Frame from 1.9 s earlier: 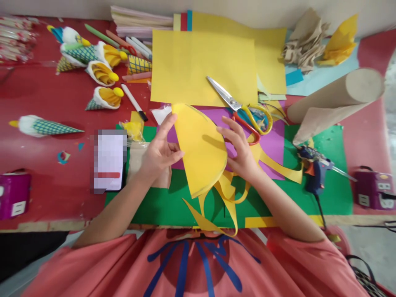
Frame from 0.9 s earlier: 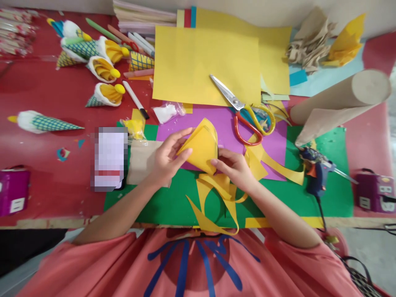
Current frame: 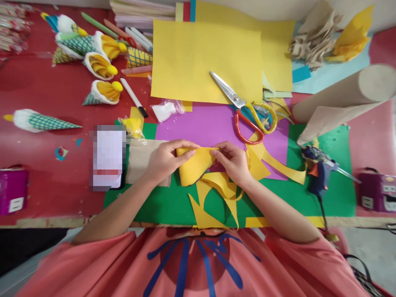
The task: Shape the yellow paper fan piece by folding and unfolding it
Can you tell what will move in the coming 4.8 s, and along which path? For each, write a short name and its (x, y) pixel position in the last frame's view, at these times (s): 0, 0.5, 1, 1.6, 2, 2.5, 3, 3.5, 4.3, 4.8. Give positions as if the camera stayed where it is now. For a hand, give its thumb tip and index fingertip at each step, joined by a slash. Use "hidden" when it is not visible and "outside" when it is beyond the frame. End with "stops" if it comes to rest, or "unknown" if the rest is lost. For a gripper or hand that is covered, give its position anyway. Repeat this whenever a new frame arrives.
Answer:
yellow paper fan piece: (194, 163) (194, 160) (193, 160) (194, 160) (194, 160) (198, 156) (199, 155) (197, 155) (194, 158) (198, 159)
left hand: (195, 151)/(195, 148) (193, 148)/(192, 144) (192, 148)/(190, 145) (193, 148)/(190, 146) (193, 148)/(190, 145) (189, 142)/(188, 141) (188, 142)/(185, 142) (184, 140)/(183, 140) (191, 147)/(186, 152) (186, 142)/(183, 148)
right hand: (211, 150)/(213, 152) (213, 148)/(212, 151) (213, 149)/(213, 150) (214, 149)/(215, 151) (214, 149)/(215, 152) (219, 146)/(222, 149) (221, 146)/(223, 150) (220, 147)/(222, 151) (217, 149)/(219, 153) (220, 148)/(225, 153)

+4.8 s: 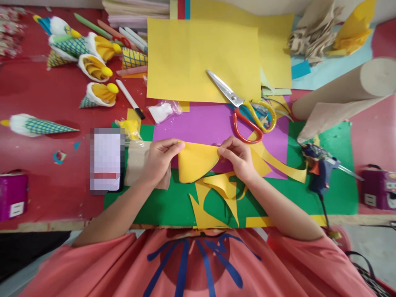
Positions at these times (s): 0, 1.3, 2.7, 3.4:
yellow paper fan piece: (196, 160) (201, 152) (208, 143) (208, 139)
right hand: (217, 148)/(223, 154) (224, 142)/(229, 148) (233, 135)/(238, 141) (234, 135)/(238, 141)

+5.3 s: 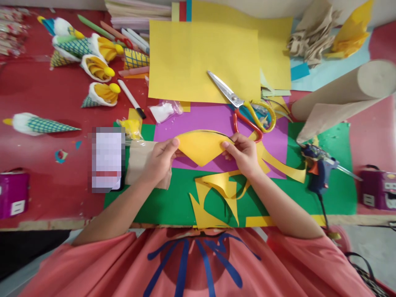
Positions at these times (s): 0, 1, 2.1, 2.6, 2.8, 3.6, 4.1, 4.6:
yellow paper fan piece: (202, 146) (199, 147) (194, 145) (194, 151) (195, 152) (199, 155) (201, 160) (202, 166)
left hand: (178, 138)/(184, 149) (200, 155)/(203, 158) (197, 153)/(195, 149) (198, 153)/(198, 148) (197, 155)/(196, 153) (189, 145)/(190, 148) (194, 149)/(194, 152) (200, 156)/(199, 155)
right hand: (222, 141)/(229, 148) (221, 144)/(228, 156) (218, 146)/(219, 143) (217, 146)/(218, 143) (218, 148)/(217, 146) (213, 164)/(213, 163) (211, 171)/(212, 169) (210, 177)/(207, 172)

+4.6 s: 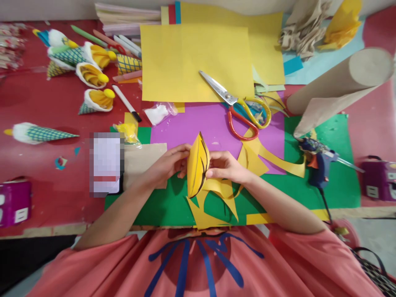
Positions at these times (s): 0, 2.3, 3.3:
yellow paper fan piece: (198, 165) (190, 142) (178, 129)
left hand: (196, 155)/(195, 154) (192, 153)/(202, 157) (160, 127)/(168, 132)
right hand: (205, 175)/(203, 170) (214, 140)/(217, 149) (210, 212)/(203, 171)

